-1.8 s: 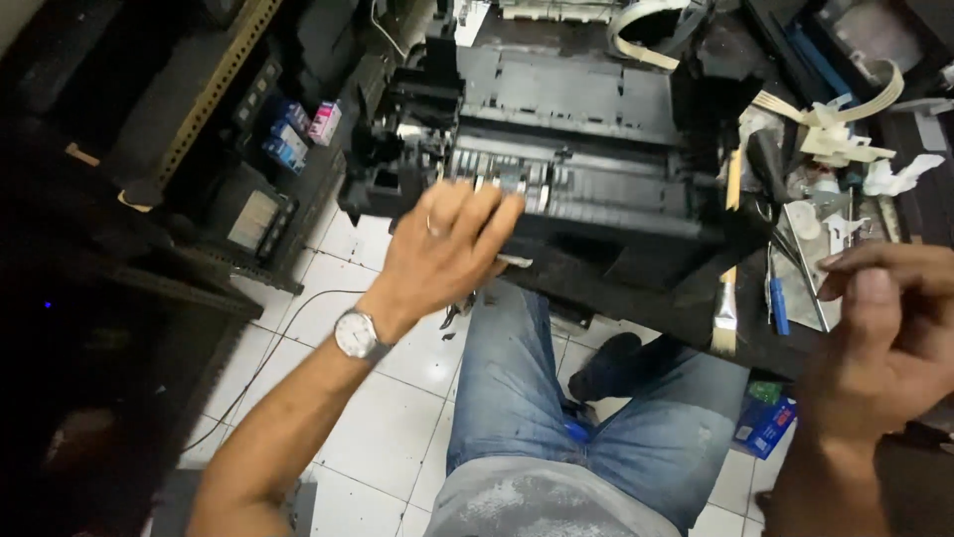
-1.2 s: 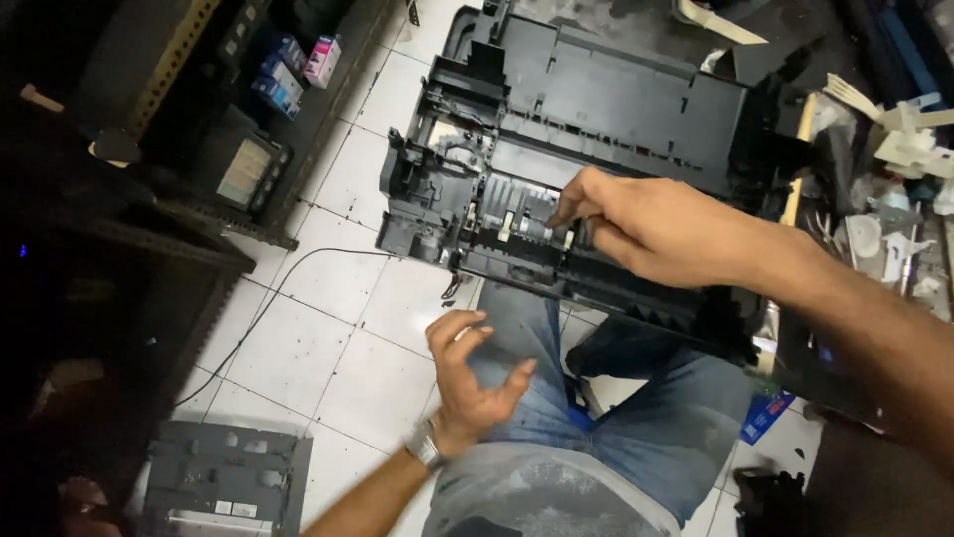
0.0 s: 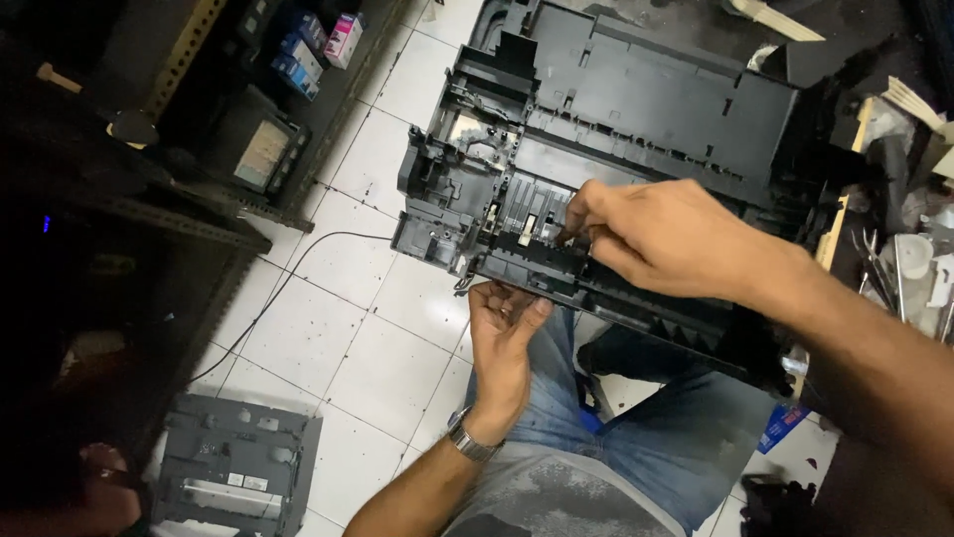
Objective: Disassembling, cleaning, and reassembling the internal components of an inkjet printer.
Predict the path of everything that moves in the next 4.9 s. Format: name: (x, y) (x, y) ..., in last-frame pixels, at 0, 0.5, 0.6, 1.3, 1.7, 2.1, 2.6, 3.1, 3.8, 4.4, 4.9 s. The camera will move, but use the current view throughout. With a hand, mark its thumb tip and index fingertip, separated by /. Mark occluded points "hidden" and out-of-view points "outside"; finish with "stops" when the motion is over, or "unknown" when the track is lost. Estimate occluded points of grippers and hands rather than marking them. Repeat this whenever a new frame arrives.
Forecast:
black plastic printer chassis: (611, 186) (613, 189) (613, 189) (606, 192) (605, 201) (609, 205) (616, 214) (617, 208) (620, 200) stops
left hand: (544, 306)/(512, 292) (545, 309)/(514, 287) (545, 309)/(513, 290) (537, 312)/(508, 295) (537, 317)/(505, 304) (534, 315)/(498, 310) (491, 349)/(439, 257) (473, 311)/(513, 221) (481, 310)/(539, 205) (482, 315)/(527, 213) (482, 309)/(531, 201)
right hand: (605, 242)/(587, 215) (600, 238)/(587, 215) (609, 232)/(587, 209) (601, 249)/(583, 224) (599, 250)/(582, 224) (545, 250)/(519, 221) (599, 228)/(578, 195) (672, 287)/(658, 233) (639, 286)/(613, 243) (616, 285)/(591, 239) (620, 277)/(597, 234)

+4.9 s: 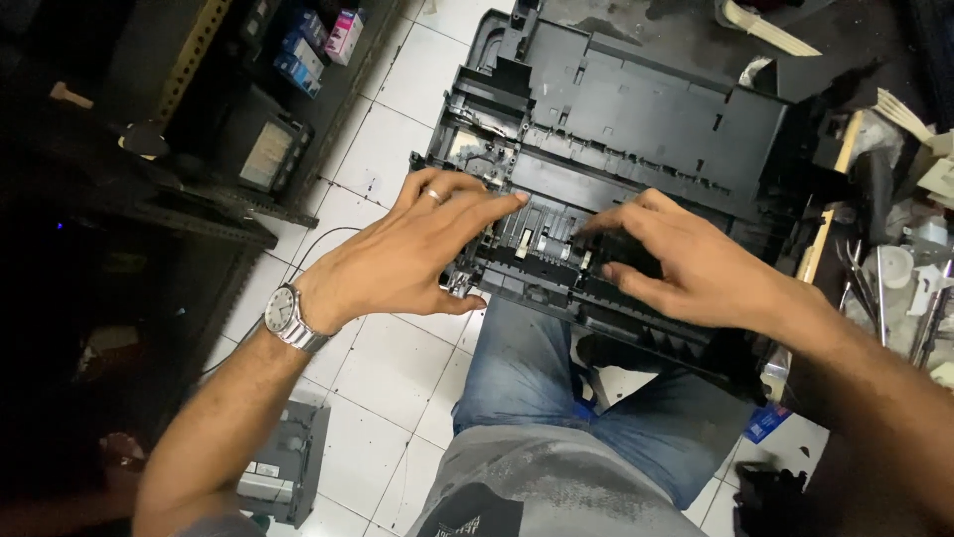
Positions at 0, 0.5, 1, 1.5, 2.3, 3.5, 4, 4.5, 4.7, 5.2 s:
black plastic printer chassis: (611, 194) (602, 192) (605, 189) (599, 189) (584, 174) stops
left hand: (474, 305)/(520, 198) (474, 301)/(513, 217) (476, 304)/(515, 215) (476, 304)/(514, 217) (413, 307)/(436, 336) (485, 352)/(497, 318) (519, 351)/(514, 320) (459, 271)/(463, 257) (444, 285)/(472, 265) (490, 266)/(485, 267)
right hand: (612, 274)/(590, 230) (609, 268)/(571, 238) (595, 272)/(559, 239) (594, 266)/(563, 234) (758, 485)/(716, 473) (694, 454)/(698, 435) (605, 375)/(603, 366) (584, 351)/(577, 343) stops

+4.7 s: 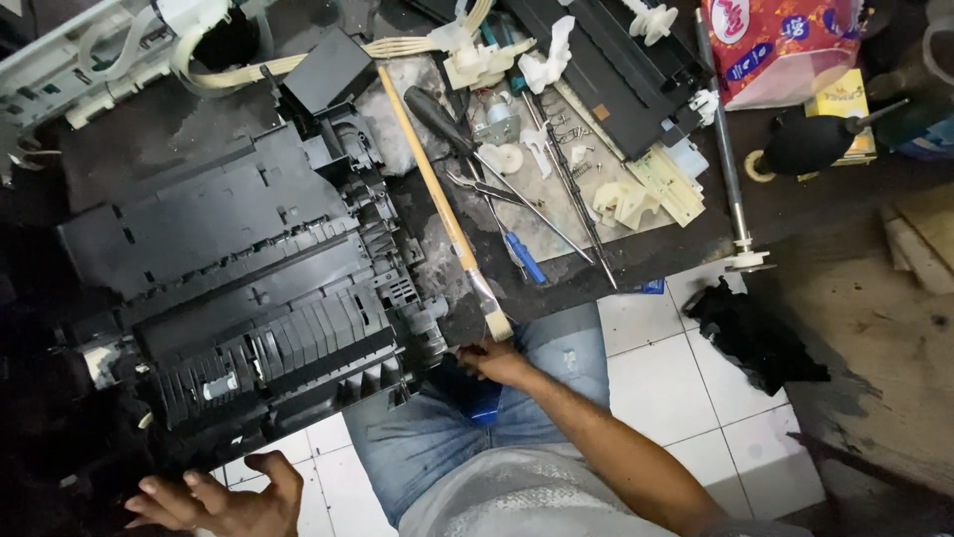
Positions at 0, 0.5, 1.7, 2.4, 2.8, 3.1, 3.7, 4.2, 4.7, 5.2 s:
small silver motor with bracket and wires: (498, 116) (498, 116) (498, 116) (498, 116) (498, 116) (498, 116) (505, 106) (501, 138) (448, 250) (451, 238)
left hand: (248, 463)/(190, 470) (264, 418)/(195, 465) (288, 450)/(197, 482) (317, 440)/(233, 482) (318, 436)/(246, 482) (309, 436)/(239, 486) (335, 481)/(269, 504) (393, 506)/(376, 489) (413, 325)/(388, 259) (394, 302)/(384, 293)
right hand: (464, 358)/(459, 355) (466, 361)/(460, 359) (477, 367)/(473, 360) (468, 368)/(464, 364) (486, 402)/(487, 400) (538, 191)/(550, 183) (505, 109)/(541, 90) (511, 129)/(500, 131) (485, 239)/(450, 223) (502, 238)/(473, 210)

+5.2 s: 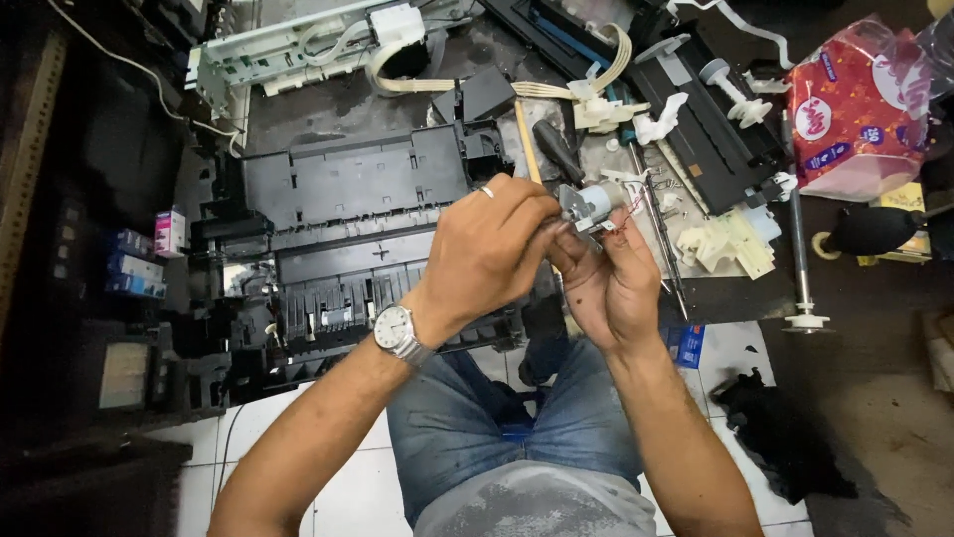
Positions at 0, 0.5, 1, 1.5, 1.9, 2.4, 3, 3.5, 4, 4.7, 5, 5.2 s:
long wooden-handled paintbrush: (531, 161) (531, 161) (531, 161) (531, 161) (531, 161) (531, 161) (531, 161) (531, 161) (531, 161) (531, 161) (531, 161) (539, 227)
small silver motor with bracket and wires: (592, 204) (585, 209) (592, 216) (582, 216) (578, 223) (575, 232) (576, 228) (588, 218) (578, 225) (556, 200) (532, 190) (525, 193)
left hand: (561, 221)/(558, 210) (556, 220)/(557, 206) (557, 224)/(554, 212) (553, 215)/(553, 205) (564, 223)/(548, 216) (553, 229)/(533, 222) (551, 217)/(539, 211) (558, 206)/(571, 199) (556, 207)/(548, 211) (544, 208)/(540, 164) (514, 197)/(513, 157) (508, 220)/(498, 164)
right hand: (619, 225)/(602, 198) (615, 223)/(594, 192) (621, 235)/(601, 206) (616, 232)/(593, 211) (607, 241)/(592, 221) (598, 246)/(591, 233) (595, 242)/(588, 229) (616, 237)/(601, 220) (588, 249)/(599, 214) (565, 222)/(588, 189) (550, 245)/(570, 231) (535, 258)/(562, 255)

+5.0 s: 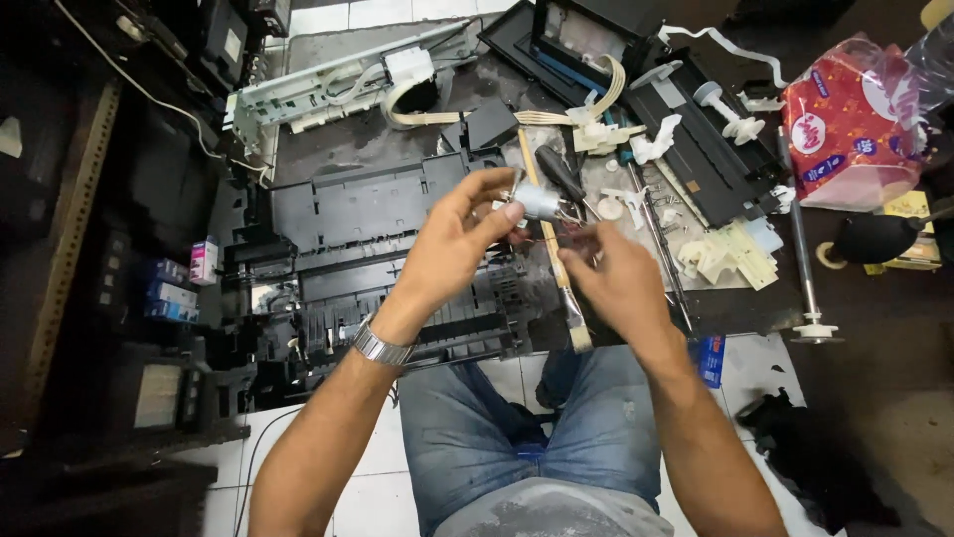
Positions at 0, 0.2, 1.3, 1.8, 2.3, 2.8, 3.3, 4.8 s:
long wooden-handled paintbrush: (550, 239) (548, 240) (927, 378) outside outside (938, 351) (904, 380) (930, 460)
small silver motor with bracket and wires: (535, 203) (529, 206) (619, 292) (620, 291) (618, 291) (602, 247) (603, 251) (585, 231)
left hand: (518, 210)/(517, 174) (513, 231)/(503, 181) (593, 318)/(606, 269) (588, 310)/(613, 260) (574, 308)/(615, 261) (581, 281)/(581, 235) (580, 268)/(582, 237) (559, 227)/(590, 219)
right hand: (560, 258)/(579, 243) (548, 272)/(575, 268) (725, 348)/(741, 305) (799, 278)/(815, 256) (789, 266)/(791, 239) (828, 315)/(846, 286) (745, 335)/(743, 291) (780, 424)/(778, 390)

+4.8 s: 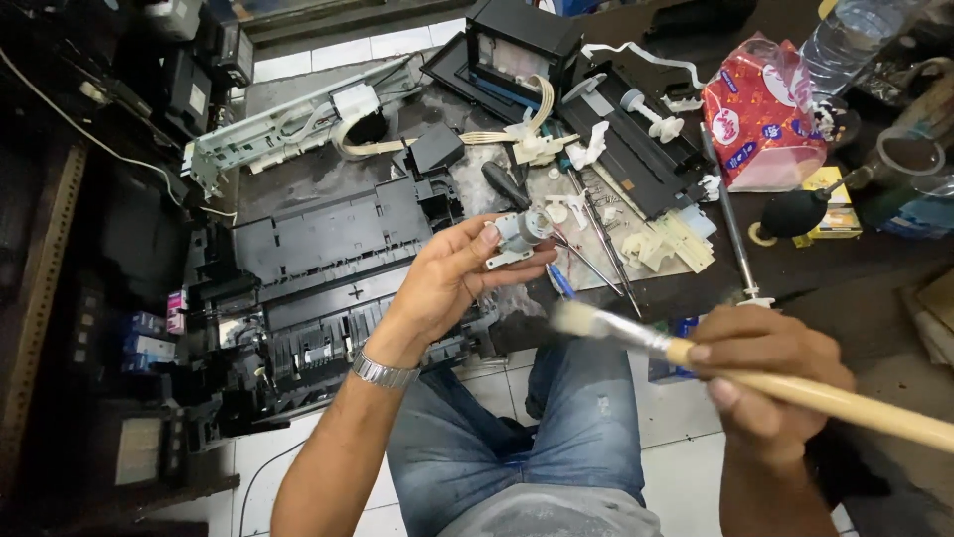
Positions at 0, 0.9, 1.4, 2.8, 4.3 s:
long wooden-handled paintbrush: (820, 397) (821, 311) (774, 292) (614, 207) (522, 264)
small silver motor with bracket and wires: (520, 234) (524, 255) (527, 254) (477, 224) (469, 205)
left hand: (494, 232)/(526, 223) (504, 249)/(533, 234) (508, 252)/(532, 232) (456, 221)/(448, 192) (446, 209)/(443, 182)
right hand: (716, 391)/(710, 358) (718, 302)/(709, 266) (698, 297)/(690, 269) (607, 274)/(630, 284) (619, 262)/(643, 253)

